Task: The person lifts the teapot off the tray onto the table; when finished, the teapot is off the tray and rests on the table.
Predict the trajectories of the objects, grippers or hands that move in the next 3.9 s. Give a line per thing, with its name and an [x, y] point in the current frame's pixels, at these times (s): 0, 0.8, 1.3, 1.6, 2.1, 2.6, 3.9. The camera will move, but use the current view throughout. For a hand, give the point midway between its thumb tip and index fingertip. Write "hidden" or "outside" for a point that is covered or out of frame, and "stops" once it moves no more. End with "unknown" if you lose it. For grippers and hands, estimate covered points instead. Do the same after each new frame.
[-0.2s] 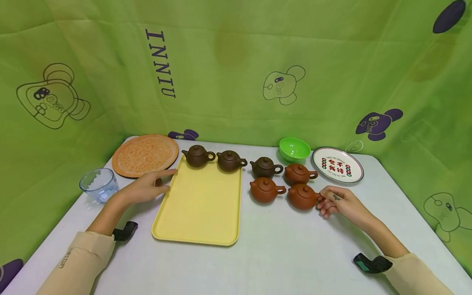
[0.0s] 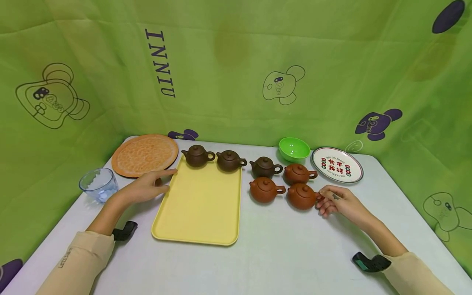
right hand: [320, 197] [325, 188] [296, 174] [271, 166] [246, 160] [241, 161] [235, 164]

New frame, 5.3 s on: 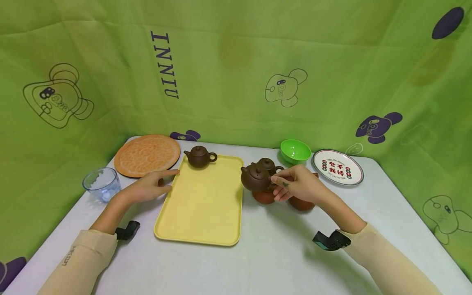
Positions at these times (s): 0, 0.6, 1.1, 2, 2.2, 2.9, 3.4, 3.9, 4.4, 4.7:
dark brown round clay teapot: [256, 178] [269, 203] [269, 216] [266, 216] stops
right hand: [272, 184] [287, 208] [286, 221] [282, 221] [283, 221] [285, 212] [269, 194] [243, 173] [227, 163] [220, 160]

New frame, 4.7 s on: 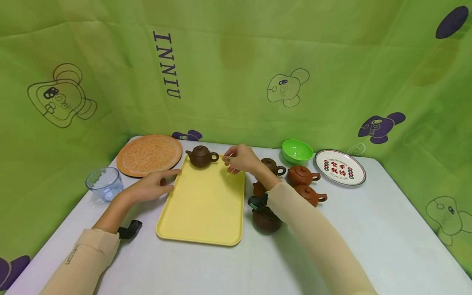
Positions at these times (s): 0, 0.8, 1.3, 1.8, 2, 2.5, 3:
dark brown clay teapot: [201, 157] [200, 156] [201, 156] [203, 156] [204, 156] [206, 152] [223, 156]
right hand: [222, 160] [212, 154] [210, 155] [212, 156] [213, 155] [218, 151] [237, 156]

